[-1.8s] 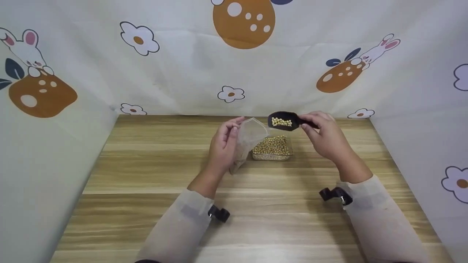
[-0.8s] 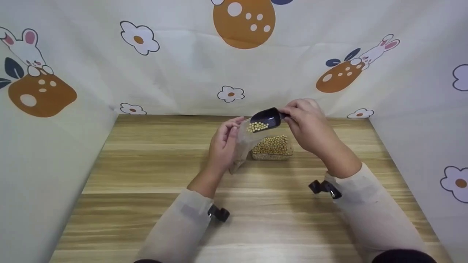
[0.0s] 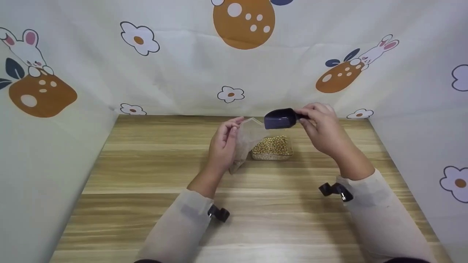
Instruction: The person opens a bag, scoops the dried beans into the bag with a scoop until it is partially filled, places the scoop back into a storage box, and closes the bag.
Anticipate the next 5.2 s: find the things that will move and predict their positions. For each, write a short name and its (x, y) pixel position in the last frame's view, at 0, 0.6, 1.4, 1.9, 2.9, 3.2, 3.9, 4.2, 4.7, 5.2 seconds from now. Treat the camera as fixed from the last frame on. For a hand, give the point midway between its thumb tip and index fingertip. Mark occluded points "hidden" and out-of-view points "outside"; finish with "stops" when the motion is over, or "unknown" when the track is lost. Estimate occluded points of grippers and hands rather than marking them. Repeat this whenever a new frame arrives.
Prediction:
black plastic scoop: (284, 118) (291, 126) (284, 142) (280, 145) (271, 145) (270, 145) (283, 139) (287, 134) (290, 120) (277, 119)
right hand: (294, 117) (301, 127) (290, 140) (288, 144) (275, 145) (275, 144) (292, 140) (296, 136) (300, 122) (287, 119)

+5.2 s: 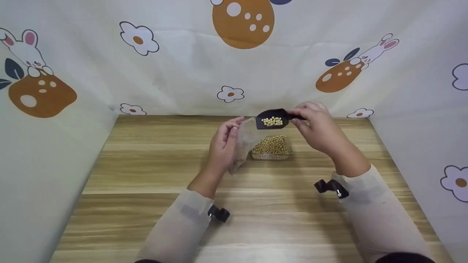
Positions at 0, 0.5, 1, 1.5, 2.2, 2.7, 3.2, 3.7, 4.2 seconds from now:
black plastic scoop: (276, 118) (264, 120) (262, 121) (284, 118) (281, 129) (272, 139) (267, 146) (269, 151) (269, 151)
right hand: (287, 118) (276, 117) (277, 116) (296, 118) (290, 130) (281, 140) (278, 145) (272, 135) (252, 136)

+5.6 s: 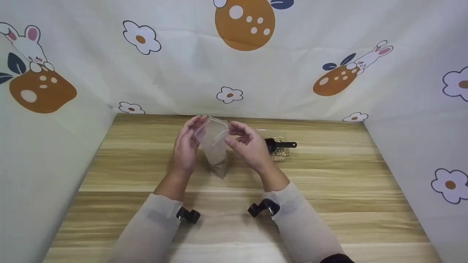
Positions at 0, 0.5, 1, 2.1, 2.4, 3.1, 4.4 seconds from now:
left hand: (193, 126) (202, 123) (206, 121) (201, 127) (197, 130) (198, 132) (198, 134)

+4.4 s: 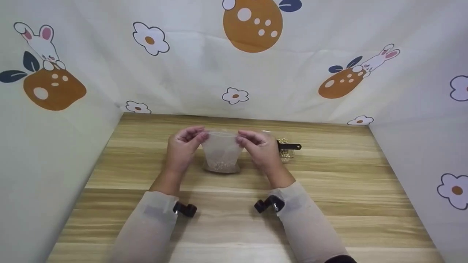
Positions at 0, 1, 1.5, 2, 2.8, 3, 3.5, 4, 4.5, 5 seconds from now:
left hand: (203, 134) (207, 133) (210, 135) (210, 135) (210, 134) (210, 133) (217, 135) stops
right hand: (235, 138) (234, 136) (232, 137) (232, 138) (232, 137) (230, 137) (226, 136) stops

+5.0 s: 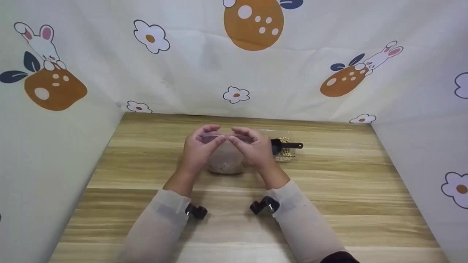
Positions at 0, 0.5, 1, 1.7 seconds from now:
left hand: (220, 134) (211, 132) (204, 131) (202, 124)
right hand: (228, 137) (238, 133) (243, 132) (246, 126)

